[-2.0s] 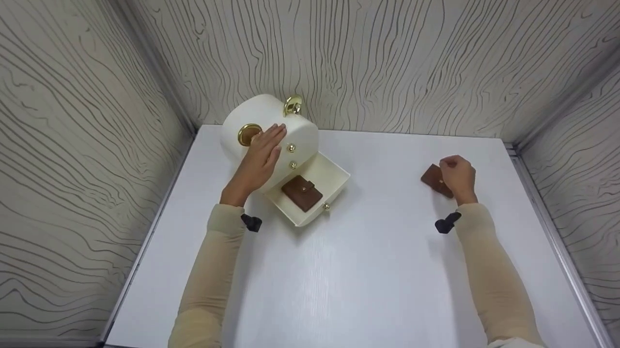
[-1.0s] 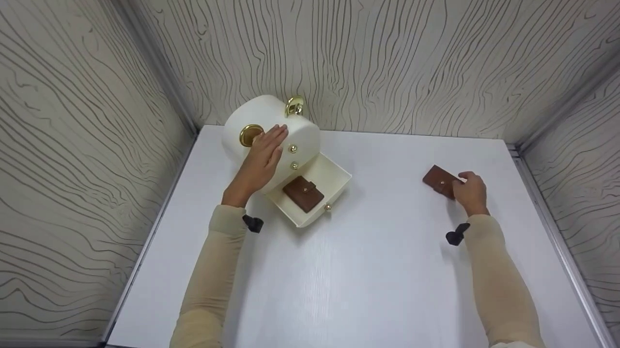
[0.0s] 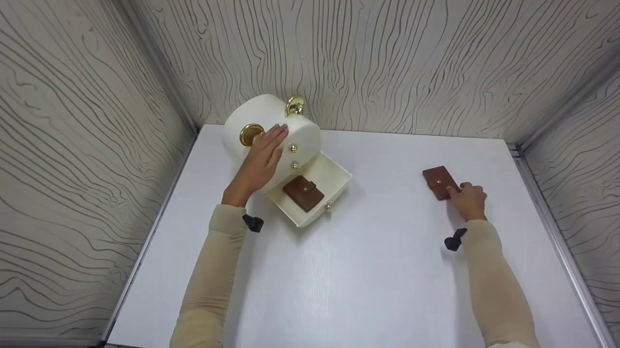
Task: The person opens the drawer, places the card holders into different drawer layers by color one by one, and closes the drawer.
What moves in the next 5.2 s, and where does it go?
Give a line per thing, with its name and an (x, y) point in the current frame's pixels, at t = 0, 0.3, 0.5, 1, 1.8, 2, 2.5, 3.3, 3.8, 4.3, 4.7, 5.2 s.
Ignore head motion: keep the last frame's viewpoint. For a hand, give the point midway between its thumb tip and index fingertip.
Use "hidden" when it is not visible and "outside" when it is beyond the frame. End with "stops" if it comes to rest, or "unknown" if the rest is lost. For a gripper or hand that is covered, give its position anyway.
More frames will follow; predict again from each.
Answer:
brown leather card holder: (441, 183) (441, 183) (442, 183) (442, 182) (445, 182) (446, 181) (445, 181) (446, 179) (445, 178) (444, 177) (440, 172) (432, 167)
right hand: (463, 195) (461, 199) (461, 201) (463, 198) (469, 193) (468, 191) (469, 187) (471, 184) (470, 181) (467, 179) (466, 173) (459, 167)

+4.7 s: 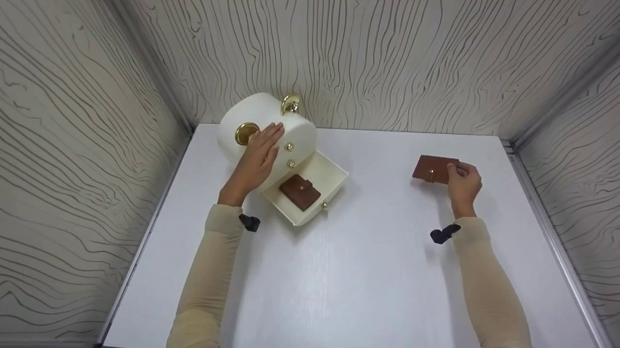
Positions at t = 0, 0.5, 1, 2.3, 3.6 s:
brown leather card holder: (436, 169) (428, 164) (418, 159) (396, 155) (367, 156)
right hand: (461, 170) (454, 164) (443, 158) (421, 152) (391, 151)

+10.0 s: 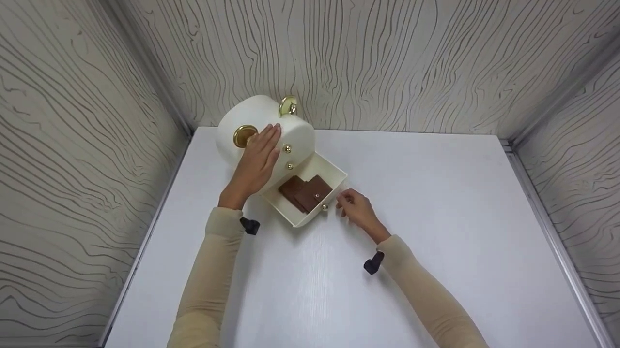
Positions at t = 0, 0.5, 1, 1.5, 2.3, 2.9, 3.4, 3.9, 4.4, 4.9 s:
cream drawer with gold knob: (306, 189) (306, 189) (306, 190) (306, 190) (304, 187) (299, 185) (298, 183) stops
right hand: (345, 206) (332, 213) (328, 216) (328, 217) (327, 213) (320, 209) (318, 208) (316, 206) (314, 203) (313, 202)

